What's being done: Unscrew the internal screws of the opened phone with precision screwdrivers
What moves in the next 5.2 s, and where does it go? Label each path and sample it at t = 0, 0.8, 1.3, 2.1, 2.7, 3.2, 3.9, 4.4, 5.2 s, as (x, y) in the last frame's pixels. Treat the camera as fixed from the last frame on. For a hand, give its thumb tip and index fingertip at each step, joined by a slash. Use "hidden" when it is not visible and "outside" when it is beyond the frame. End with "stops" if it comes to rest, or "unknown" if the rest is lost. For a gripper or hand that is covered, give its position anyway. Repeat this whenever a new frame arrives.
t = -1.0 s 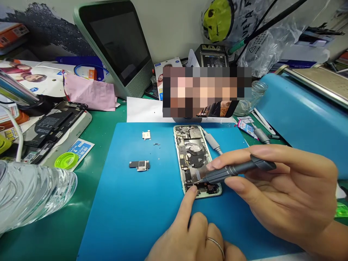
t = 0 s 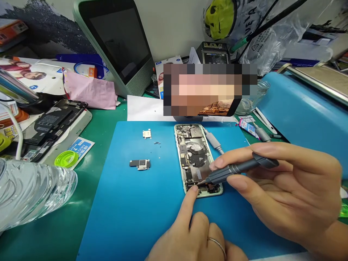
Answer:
dark gray precision screwdriver: (238, 168) (232, 166) (234, 165) (273, 148) (295, 151) (306, 158) (305, 162) (309, 162) (300, 160)
left hand: (225, 233)/(217, 260) (230, 235)/outside (233, 234)/outside (213, 215)/(222, 227) (212, 179)/(223, 180) (214, 174)/(220, 189) (216, 175)/(218, 195) (216, 175)/(218, 196) (212, 170)/(217, 191)
right hand: (225, 173)/(248, 148) (222, 173)/(245, 148) (226, 170)/(254, 144) (261, 152)/(329, 122) (305, 153)/outside unknown

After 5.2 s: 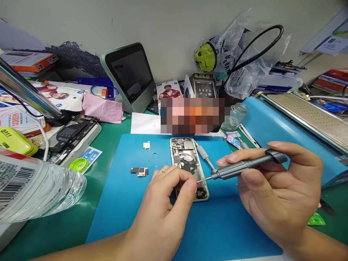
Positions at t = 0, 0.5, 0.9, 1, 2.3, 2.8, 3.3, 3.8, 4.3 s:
dark gray precision screwdriver: (245, 167) (244, 167) (245, 166) (245, 166) (249, 163) (222, 181) (215, 181) stops
left hand: (194, 176)/(198, 193) (193, 177)/(197, 195) (193, 177)/(199, 192) (191, 177)/(200, 189) (231, 256)/outside (215, 250)/(195, 205) (213, 244)/(193, 204) (211, 240)/(193, 203) (213, 246)/(198, 197)
right hand: (242, 167)/(276, 147) (243, 168)/(275, 146) (244, 168)/(277, 146) (243, 167)/(277, 147) (236, 167)/(281, 144) (214, 191)/(231, 170) (208, 189)/(219, 168) (205, 189)/(214, 167) (209, 193)/(220, 171)

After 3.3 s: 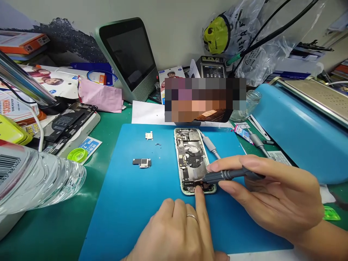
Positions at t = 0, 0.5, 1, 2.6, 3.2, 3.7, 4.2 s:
dark gray precision screwdriver: (231, 174) (228, 174) (229, 176) (221, 177) (226, 181) (227, 178) (224, 176)
left hand: (222, 238)/(199, 197) (219, 235)/(199, 196) (221, 240)/(205, 190) (223, 238)/(204, 191) (198, 210)/(198, 193) (190, 207)/(194, 195) (234, 247)/(200, 192)
right hand: (220, 183)/(241, 160) (216, 183)/(233, 158) (220, 187)/(242, 163) (220, 183)/(234, 164) (224, 190)/(237, 169) (224, 186)/(240, 167) (232, 181)/(237, 165)

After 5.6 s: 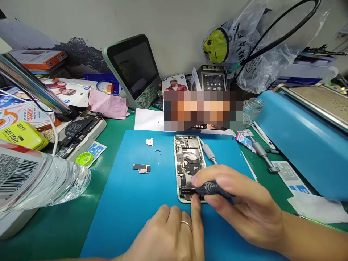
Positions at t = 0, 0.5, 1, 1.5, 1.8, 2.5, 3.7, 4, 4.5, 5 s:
dark gray precision screwdriver: (212, 188) (213, 192) (214, 195) (213, 194) (225, 181) (218, 184) (216, 182) (217, 181) (223, 172) (242, 161)
left hand: (227, 260)/(194, 207) (180, 215)/(191, 203) (179, 215)/(189, 205) (228, 260)/(195, 203) (225, 258)/(198, 200) (221, 254)/(195, 202) (227, 259)/(196, 201) (221, 251)/(199, 199) (219, 257)/(198, 203) (197, 191)/(192, 180)
right hand: (211, 196)/(220, 178) (214, 198)/(223, 182) (216, 200)/(221, 186) (219, 201)/(218, 190) (227, 186)/(241, 167) (221, 189)/(230, 170) (217, 186)/(227, 169) (216, 187)/(230, 168) (222, 176)/(240, 157) (246, 163)/(271, 140)

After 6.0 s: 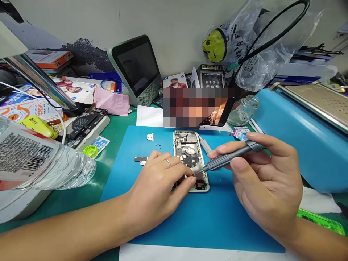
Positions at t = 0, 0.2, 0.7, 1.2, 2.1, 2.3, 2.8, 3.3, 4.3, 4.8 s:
right hand: (237, 158)/(253, 137) (237, 157)/(253, 137) (236, 157)/(251, 137) (238, 157)/(255, 136) (236, 158)/(249, 139) stops

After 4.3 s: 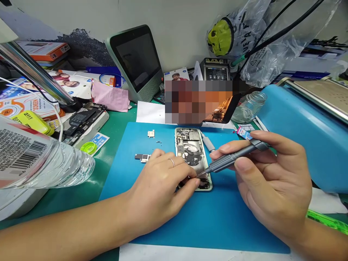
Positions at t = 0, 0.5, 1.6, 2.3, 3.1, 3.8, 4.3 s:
dark gray precision screwdriver: (233, 157) (235, 156) (234, 156) (240, 153) (210, 158) (209, 163) (208, 163)
left hand: (198, 178)/(195, 182) (197, 177)/(196, 181) (197, 177)/(195, 180) (196, 183)/(189, 189) (211, 223)/(198, 235) (209, 222)/(197, 235) (208, 220)/(198, 235)
right hand: (239, 157)/(256, 135) (241, 156)/(259, 136) (240, 157)/(257, 135) (246, 154)/(268, 131) (209, 163)/(225, 138) (210, 170)/(218, 146) (209, 170)/(216, 148)

